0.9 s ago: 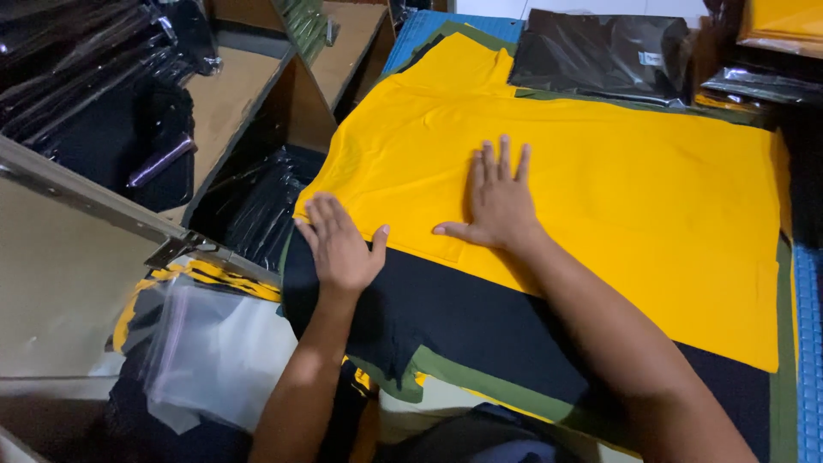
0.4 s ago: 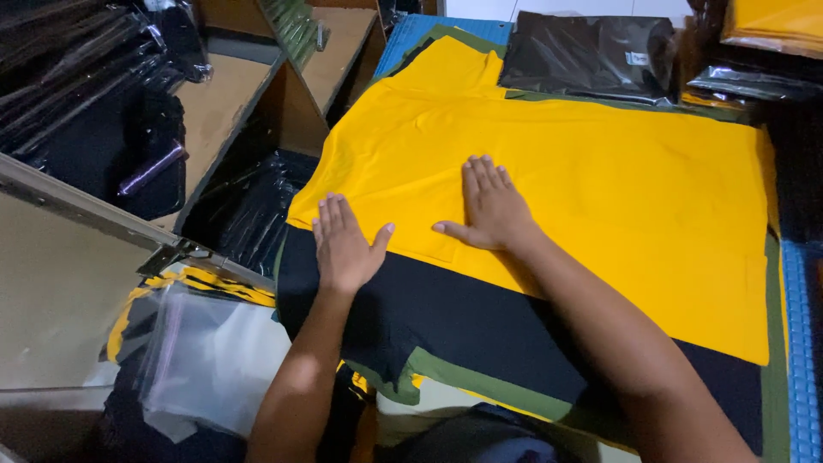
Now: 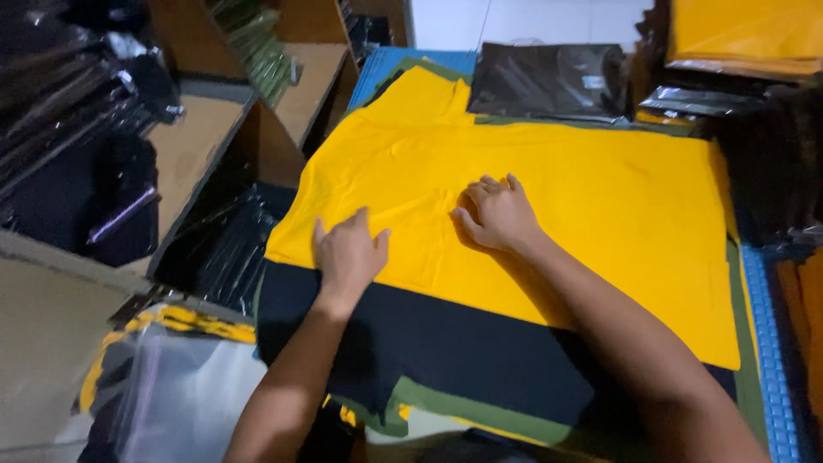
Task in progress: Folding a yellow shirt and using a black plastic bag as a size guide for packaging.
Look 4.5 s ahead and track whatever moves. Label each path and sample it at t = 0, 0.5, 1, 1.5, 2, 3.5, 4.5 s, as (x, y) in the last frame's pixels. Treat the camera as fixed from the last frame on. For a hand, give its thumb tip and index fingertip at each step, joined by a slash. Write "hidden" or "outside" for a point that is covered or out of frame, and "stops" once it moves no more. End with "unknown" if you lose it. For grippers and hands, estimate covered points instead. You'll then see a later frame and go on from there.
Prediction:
left hand: (390, 233)/(367, 206) (473, 141)/(485, 118) (486, 140)/(487, 137) (484, 141)/(486, 140) (486, 126)/(493, 122) (468, 132)/(476, 133) (464, 117)/(455, 121)
right hand: (457, 212)/(467, 191) (491, 151)/(497, 123) (500, 146)/(503, 130) (508, 131)/(510, 124) (510, 143)/(511, 137) (506, 154)/(483, 144) (508, 159)/(482, 143)

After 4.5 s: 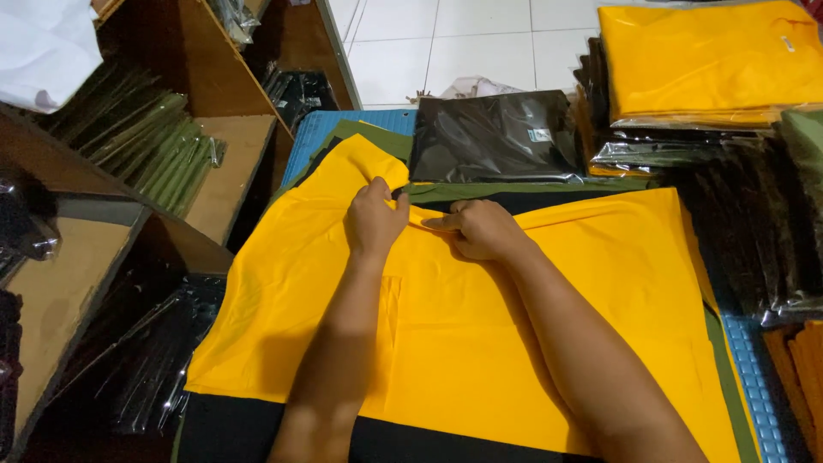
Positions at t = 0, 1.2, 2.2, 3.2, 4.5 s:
yellow T-shirt: (453, 305) (450, 315) (440, 334) (447, 327) (449, 329)
left hand: (401, 198)/(390, 205) (339, 206)/(326, 200) (318, 301)/(297, 267) (389, 318)/(410, 292) (386, 305)/(388, 302)
right hand: (457, 237)/(426, 221) (475, 244)/(480, 217) (664, 266)/(668, 261) (691, 316)/(683, 304) (708, 361)/(698, 343)

